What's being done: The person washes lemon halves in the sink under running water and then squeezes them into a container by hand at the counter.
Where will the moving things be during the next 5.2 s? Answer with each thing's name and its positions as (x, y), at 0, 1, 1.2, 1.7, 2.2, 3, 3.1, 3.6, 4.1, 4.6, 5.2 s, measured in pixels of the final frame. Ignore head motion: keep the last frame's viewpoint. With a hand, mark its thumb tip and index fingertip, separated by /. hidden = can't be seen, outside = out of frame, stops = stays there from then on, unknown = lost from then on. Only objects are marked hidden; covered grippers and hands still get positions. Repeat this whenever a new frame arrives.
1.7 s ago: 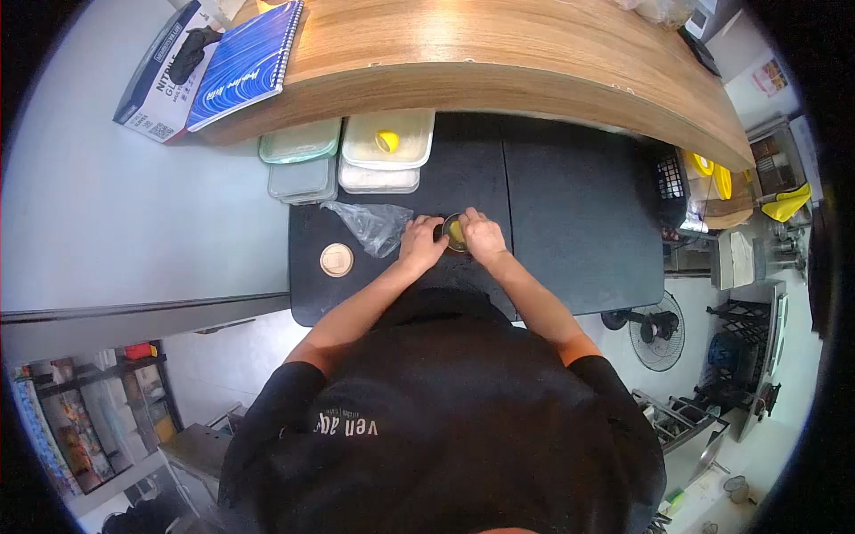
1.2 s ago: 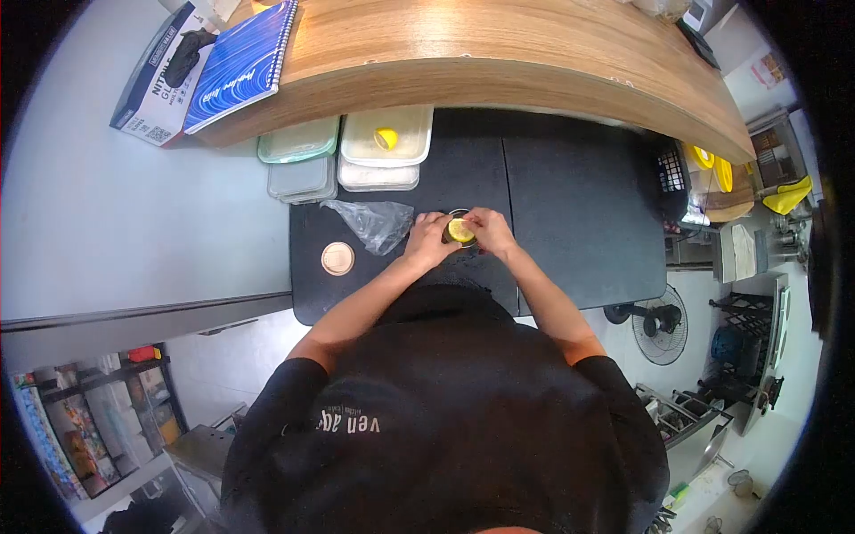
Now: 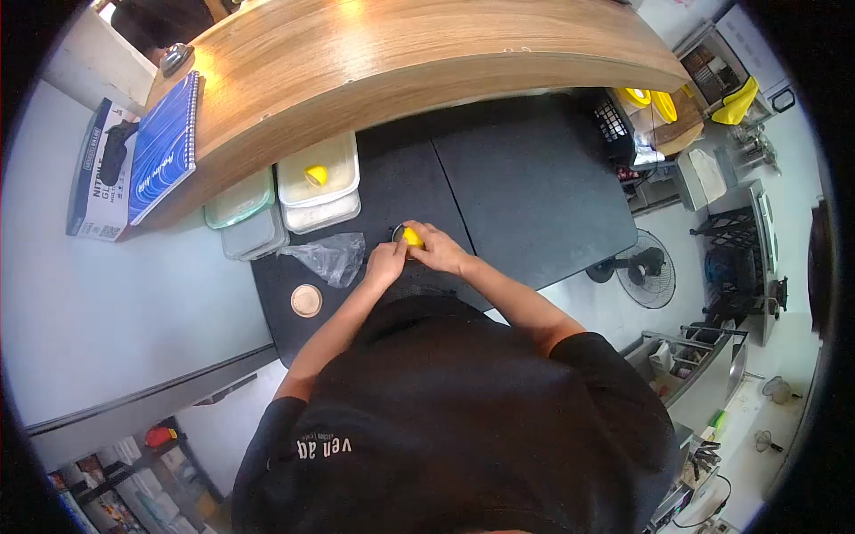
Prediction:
left hand: (404, 239)/(403, 252) (397, 242)/(394, 231) (396, 243)/(393, 230) (423, 254)/(399, 220) (414, 249)/(400, 225) (394, 255)/(386, 229) (398, 256)/(388, 230) (414, 257)/(403, 239) (411, 245)/(402, 240) (404, 247)/(392, 242) (394, 243)/(387, 236)
right hand: (410, 248)/(408, 220) (405, 243)/(406, 231) (405, 243)/(409, 234) (410, 212)/(406, 239) (406, 223)/(401, 237) (416, 234)/(416, 232) (417, 234)/(417, 231) (421, 235)/(420, 237) (413, 239)/(408, 239) (406, 233)/(410, 213) (394, 231)/(411, 229)

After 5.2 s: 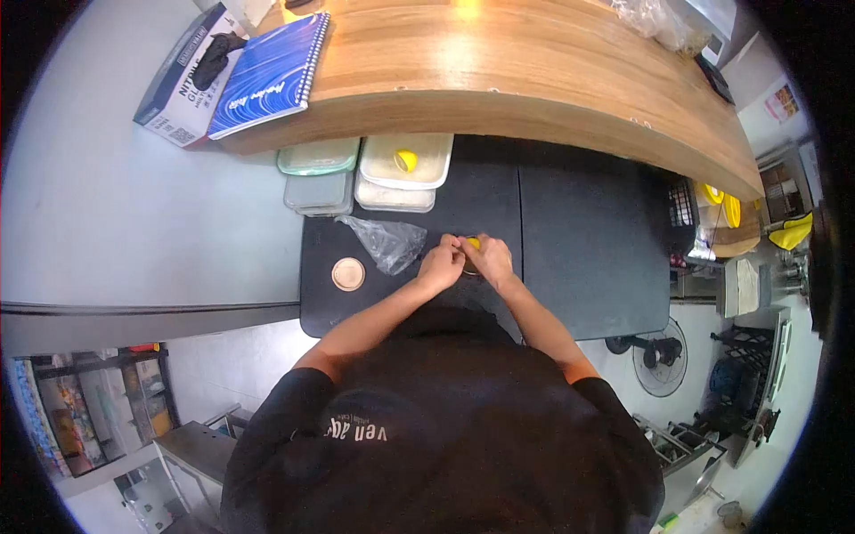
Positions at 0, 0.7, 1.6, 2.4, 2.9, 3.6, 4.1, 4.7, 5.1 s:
left hand: (460, 252)/(454, 243) (464, 253)/(467, 239) (463, 253)/(468, 244) (457, 248)/(462, 237) (454, 249)/(458, 236) (476, 271)/(465, 235) (484, 281)/(475, 237) (476, 269)/(470, 239) (476, 267)/(468, 229)
right hand: (464, 241)/(478, 245) (470, 262)/(470, 244) (470, 257)/(474, 244) (464, 250)/(474, 245) (469, 250)/(470, 242) (474, 225)/(470, 244) (481, 227)/(465, 249) (478, 233)/(463, 251) (476, 250)/(471, 252)

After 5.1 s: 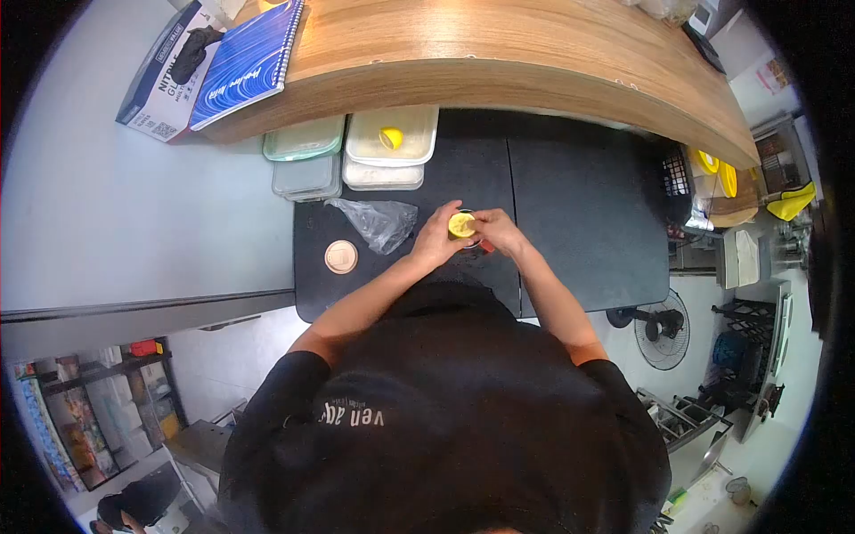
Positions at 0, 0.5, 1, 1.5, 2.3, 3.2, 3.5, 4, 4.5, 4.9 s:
yellow lemon half: (462, 224) (463, 227) (462, 230) (466, 233) (466, 229) (463, 229) (463, 232) (472, 235) stops
left hand: (467, 240)/(457, 202) (445, 233)/(445, 203) (448, 232)/(448, 208) (457, 230)/(454, 222) (456, 233)/(453, 232) (450, 237)/(446, 223) (460, 245)/(455, 221) (461, 230)/(462, 227) (473, 232)/(471, 231) (468, 235)/(466, 235)
right hand: (467, 223)/(462, 225) (473, 223)/(474, 217) (473, 224)/(472, 219) (473, 223)/(470, 218) (473, 229)/(472, 217) (474, 227)/(473, 221) (475, 224)/(474, 220) (482, 227)/(474, 227) (485, 242)/(483, 220) (474, 238)/(475, 227)

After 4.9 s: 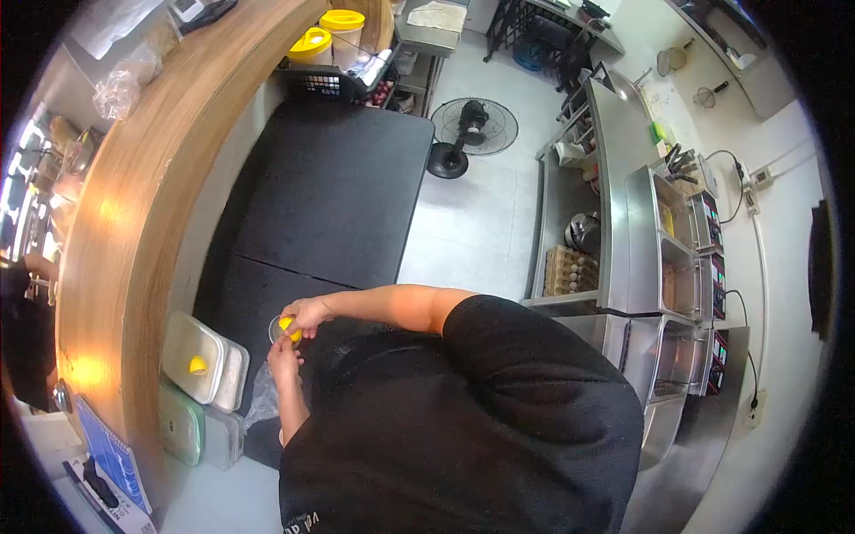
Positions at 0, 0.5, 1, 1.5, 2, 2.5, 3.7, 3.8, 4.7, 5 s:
yellow lemon half: (290, 328) (279, 339) stops
left hand: (286, 336)/(289, 335) (283, 349)/(274, 340) (278, 353)/(269, 344) (276, 352)/(270, 341) (278, 362)/(272, 353) (282, 362)/(276, 354) (278, 357)/(272, 350) (276, 358)/(270, 350) (275, 360)/(268, 354) (290, 350)/(258, 348)
right hand: (285, 335)/(281, 326) (281, 353)/(274, 337) (284, 351)/(269, 337) (283, 350)/(267, 339) (280, 349)/(262, 340) (273, 349)/(274, 336) (275, 348)/(261, 343) (276, 348)/(261, 343) (262, 346)/(272, 334) (251, 332)/(274, 341)

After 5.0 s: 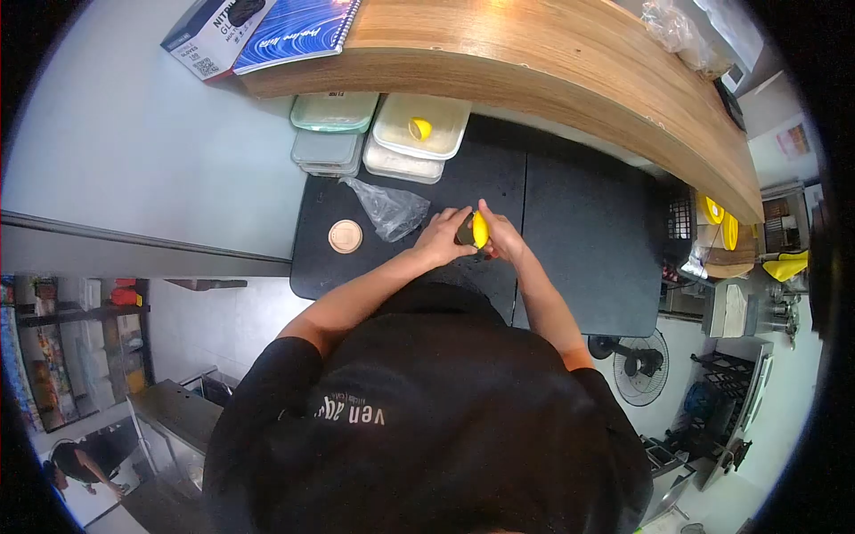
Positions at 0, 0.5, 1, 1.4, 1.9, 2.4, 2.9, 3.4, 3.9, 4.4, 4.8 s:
left hand: (472, 248)/(468, 210) (484, 250)/(477, 212) (484, 244)/(475, 210) (481, 242)/(474, 209) (471, 238)/(465, 204) (461, 229)/(455, 199) (465, 226)/(466, 215) (466, 229)/(464, 226) (465, 228)/(466, 232) (460, 219)/(460, 217) (462, 226)/(460, 217)
right hand: (483, 201)/(474, 226) (489, 203)/(475, 228) (482, 222)/(474, 228) (483, 228)/(479, 232) (487, 225)/(486, 219) (483, 229)/(483, 224) (482, 226)/(481, 218) (484, 237)/(480, 222) (482, 229)/(483, 216) (469, 224)/(475, 214) (474, 208)/(479, 213)

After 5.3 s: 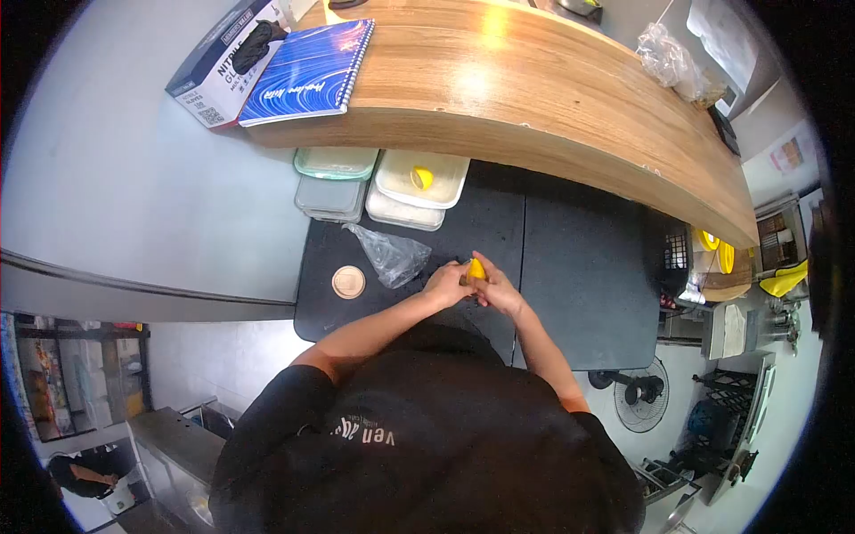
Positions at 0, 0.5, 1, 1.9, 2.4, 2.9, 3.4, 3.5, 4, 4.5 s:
left hand: (475, 290)/(472, 267) (470, 289)/(465, 267) (484, 291)/(479, 257) (478, 291)/(476, 259) (466, 287)/(465, 260) (460, 280)/(465, 263) (470, 277)/(468, 272) (469, 277)/(468, 273) (467, 281)/(468, 286) (465, 285)/(469, 282)
right hand: (472, 276)/(473, 254) (470, 261)/(480, 263) (495, 247)/(482, 274) (476, 271)/(470, 269) (486, 272)/(487, 270) (485, 272)/(485, 269) (488, 282)/(483, 273) (486, 289)/(479, 273) (479, 285)/(479, 273) (469, 262)/(462, 255)

